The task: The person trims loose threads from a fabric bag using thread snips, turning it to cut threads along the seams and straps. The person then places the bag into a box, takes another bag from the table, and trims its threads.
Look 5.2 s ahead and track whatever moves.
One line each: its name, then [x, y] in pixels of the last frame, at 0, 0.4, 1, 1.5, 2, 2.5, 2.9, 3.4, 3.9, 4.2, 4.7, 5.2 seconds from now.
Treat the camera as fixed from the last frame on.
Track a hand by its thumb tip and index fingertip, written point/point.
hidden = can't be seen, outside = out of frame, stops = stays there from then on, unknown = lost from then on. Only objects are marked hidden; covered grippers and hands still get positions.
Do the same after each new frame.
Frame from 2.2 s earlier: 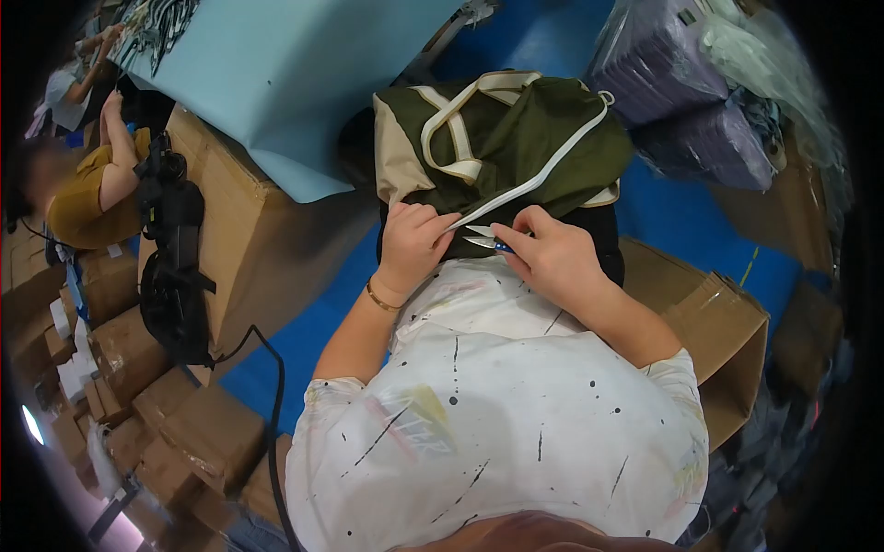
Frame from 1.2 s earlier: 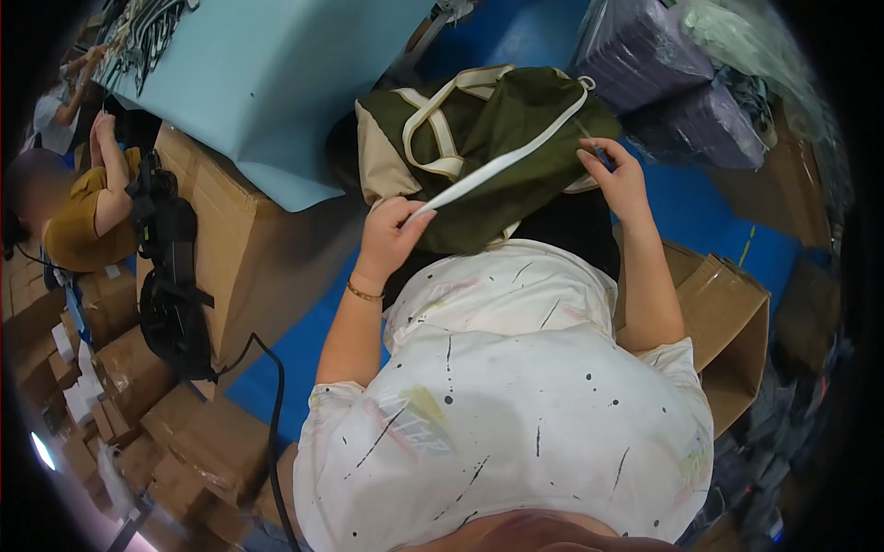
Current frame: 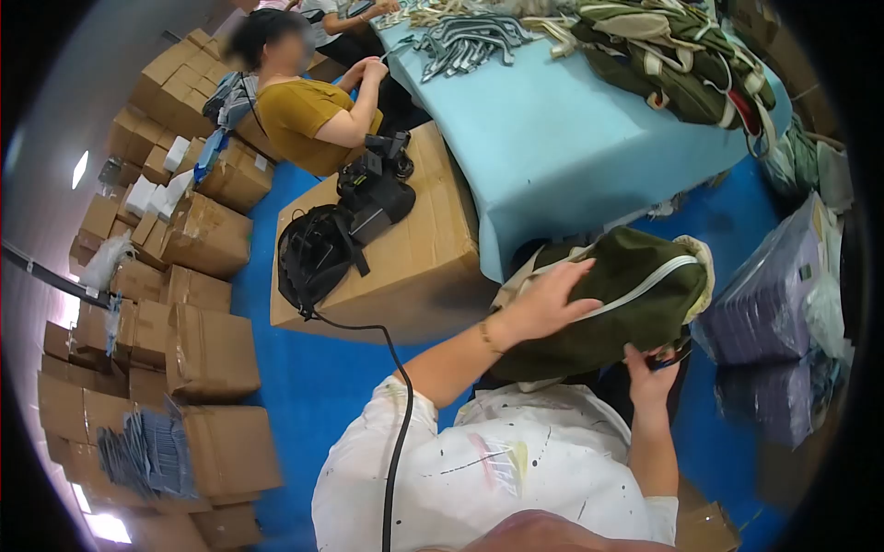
green and beige fabric bag: [608, 304] [575, 305] [602, 332] [608, 332] [612, 339] [618, 338] [608, 337] [620, 322] [604, 320] [607, 322] [605, 323] [626, 312]
blue-handled thread snips: [666, 359] [639, 360] [662, 378] [691, 380] [662, 400] [648, 406] [667, 386] [673, 363] [669, 361] [670, 361] [663, 361] [622, 361]
left hand: [593, 306]/[591, 260] [618, 308]/[601, 277] [599, 282]/[594, 295] [596, 331]/[578, 327] [609, 293]/[609, 298] [620, 318]/[619, 323] [584, 326]/[594, 313] [613, 362]/[612, 332] [593, 364]/[594, 350] [588, 359]/[579, 351] [586, 363]/[589, 328] [592, 370]/[598, 339]
right hand: [625, 349]/[650, 327] [614, 350]/[633, 358] [635, 373]/[647, 378] [667, 373]/[677, 379] [636, 397]/[652, 398] [631, 399]/[642, 398] [646, 381]/[655, 384] [644, 363]/[657, 368] [648, 362]/[650, 363] [653, 366]/[652, 364] [644, 362]/[647, 363] [601, 370]/[628, 356]

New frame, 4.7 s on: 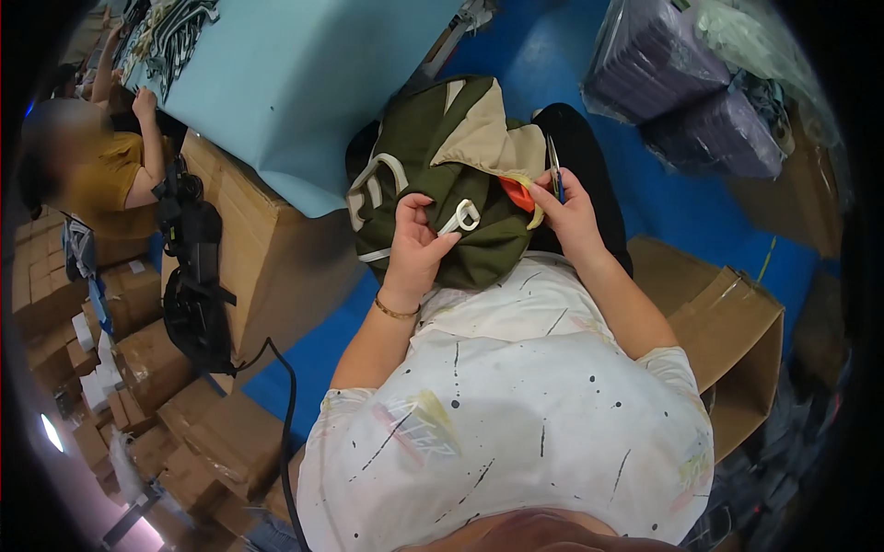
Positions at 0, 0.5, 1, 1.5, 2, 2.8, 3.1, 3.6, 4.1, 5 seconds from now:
green and beige fabric bag: [449, 179] [463, 152] [465, 161] [436, 173] [438, 177] [460, 174] [443, 152] [444, 155] [449, 159] [455, 168]
blue-handled thread snips: [555, 171] [499, 206] [499, 229] [513, 202] [528, 181] [548, 152] [530, 135] [549, 185] [552, 173] [551, 186]
left hand: [457, 238]/[433, 198] [471, 238]/[450, 204] [444, 203]/[455, 193] [399, 178]/[427, 164] [403, 183]/[434, 166] [474, 196]/[455, 160] [512, 195]/[512, 179] [478, 175]/[488, 179] [487, 184]/[499, 183] [508, 191]/[507, 202]
right hand: [531, 188]/[537, 185] [480, 234]/[503, 196] [475, 243]/[484, 226] [484, 220]/[498, 212] [495, 199]/[511, 184] [514, 182]/[530, 166] [502, 167]/[509, 143] [516, 201]/[531, 182] [522, 202]/[531, 187] [526, 208]/[527, 195]

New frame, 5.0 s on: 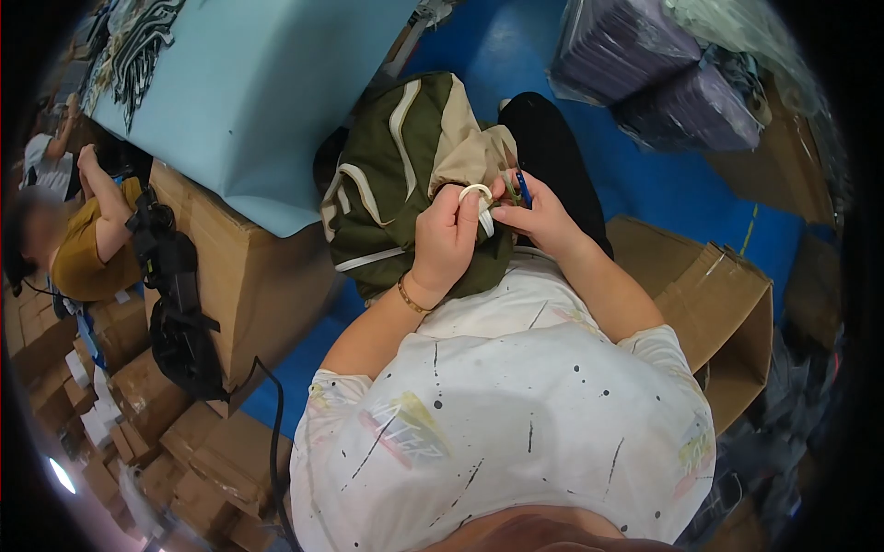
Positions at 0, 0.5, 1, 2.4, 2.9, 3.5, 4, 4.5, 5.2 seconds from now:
blue-handled thread snips: [519, 185] [514, 182] [515, 188] [523, 169] [524, 171] [533, 214] [524, 173] [515, 151] [500, 151]
left hand: [474, 195]/[474, 205] [472, 191]/[479, 206] [465, 186]/[478, 196] [480, 233]/[490, 231] [342, 169]/[342, 168] [403, 171]/[407, 175] [380, 164]/[390, 161] [378, 189]/[366, 175] [437, 216]/[421, 190]
right hand: [494, 210]/[495, 197] [495, 192]/[494, 199] [494, 212]/[490, 197] [496, 199]/[503, 188] [500, 207]/[506, 190] [515, 229]/[509, 217] [501, 191]/[502, 181] [487, 176]/[490, 164] [480, 173]/[479, 170]

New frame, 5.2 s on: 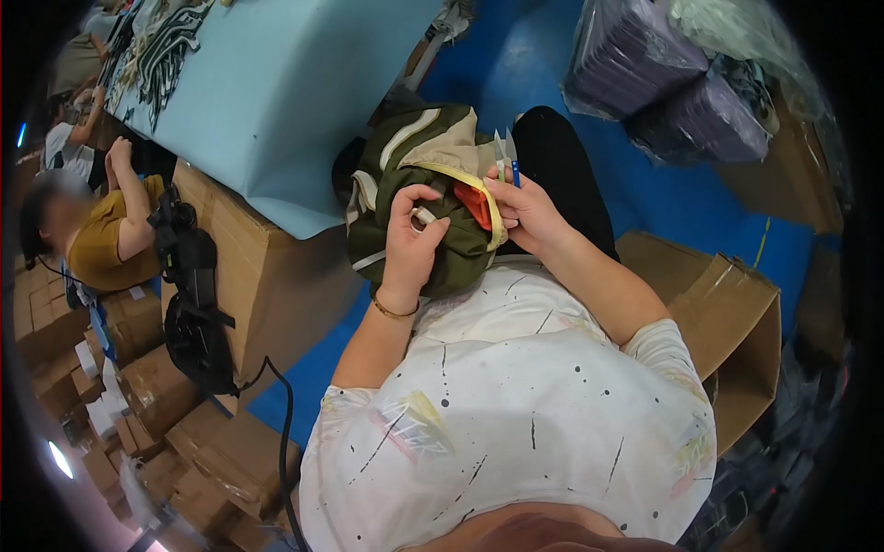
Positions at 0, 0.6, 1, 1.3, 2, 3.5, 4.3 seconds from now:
green and beige fabric bag: [431, 179] [422, 181] [418, 166] [414, 169] [411, 174] [416, 180] [415, 182]
blue-handled thread snips: [508, 160] [510, 172] [509, 187] [520, 169] [520, 184] [502, 208] [496, 208]
left hand: [447, 221]/[433, 196] [448, 234]/[450, 191] [457, 220]/[457, 183] [471, 211]/[474, 193] [468, 209]/[471, 197] [462, 197]/[470, 196] [464, 198]/[474, 198]
right hand: [489, 181]/[488, 178] [490, 195]/[490, 190] [482, 202]/[484, 194] [498, 192]/[498, 185] [489, 208]/[498, 193] [508, 221]/[508, 188] [507, 224]/[511, 197]

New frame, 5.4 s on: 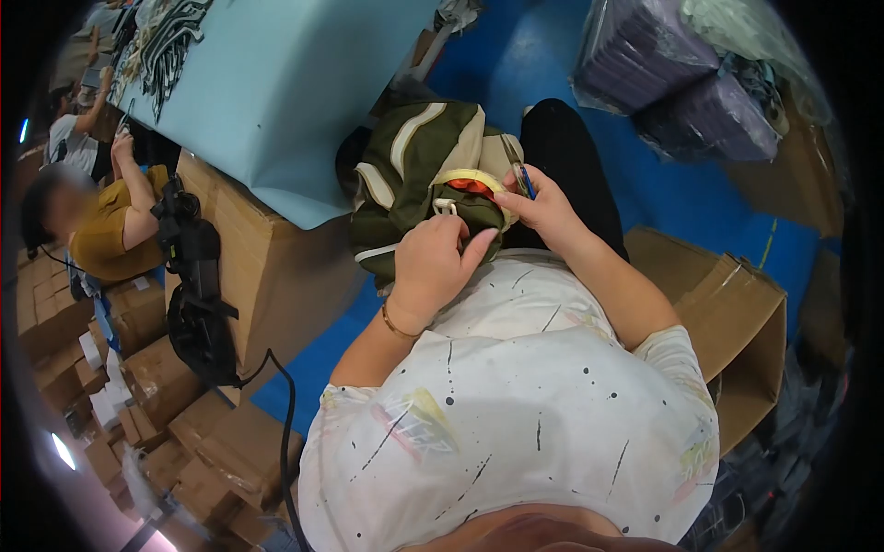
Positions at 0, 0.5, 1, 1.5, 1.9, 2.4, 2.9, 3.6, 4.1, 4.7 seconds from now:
green and beige fabric bag: [425, 186] [437, 180] [436, 181] [434, 183] [444, 168] [464, 174] [488, 176] [460, 174] [503, 177] [485, 134]
blue-handled thread snips: [519, 171] [517, 147] [535, 134] [531, 114] [573, 109] [605, 136] [645, 132] [597, 174] [678, 210] [723, 130]
left hand: [486, 240]/[461, 240] [449, 218]/[453, 199] [425, 228]/[430, 201] [477, 259]/[472, 250] [417, 217]/[415, 201] [354, 122]/[353, 102] [501, 257]/[505, 246] [550, 250]/[565, 243] [405, 102]/[391, 120] [315, 162]/[319, 140]
right hand: [496, 196]/[504, 185] [495, 174]/[500, 168] [510, 147]/[516, 145] [499, 128]/[512, 120] [523, 137]/[543, 118] [557, 160]/[579, 147] [610, 139]/[627, 133] [577, 176]/[592, 168] [637, 233]/[658, 216] [703, 113]/[708, 115]

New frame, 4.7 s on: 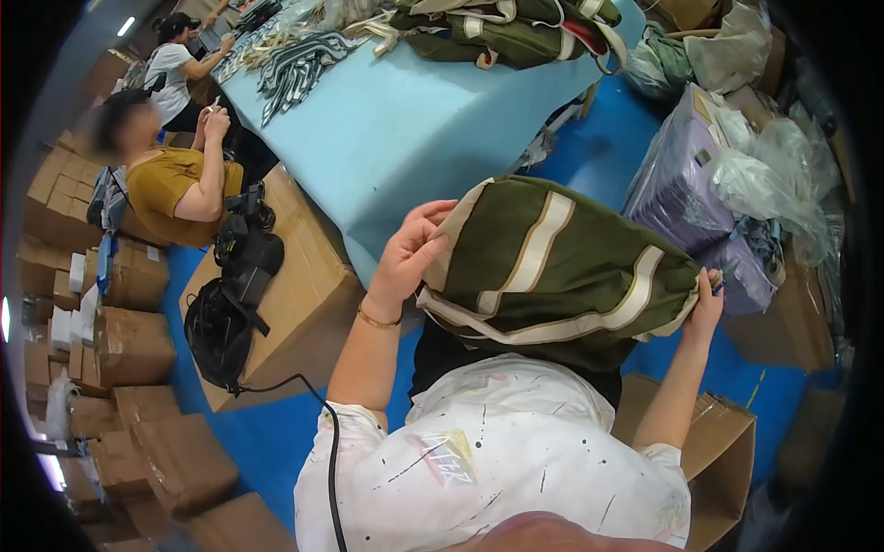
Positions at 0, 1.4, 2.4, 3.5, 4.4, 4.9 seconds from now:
green and beige fabric bag: [552, 265] [579, 297] [560, 296] [546, 205] [521, 296] [523, 297]
blue-handled thread snips: [716, 284] [705, 294] [685, 273] [734, 234] [640, 278] [640, 300]
left hand: [444, 242]/[451, 228] [522, 255]/[518, 258] [470, 243]/[482, 243] [373, 250]/[376, 235] [459, 296]/[460, 290] [436, 261]/[440, 248]
right hand: [703, 271]/[707, 273] [693, 283]/[696, 284] [670, 272]/[671, 272] [731, 236]/[723, 235] [620, 272]/[630, 274] [628, 294]/[630, 297]

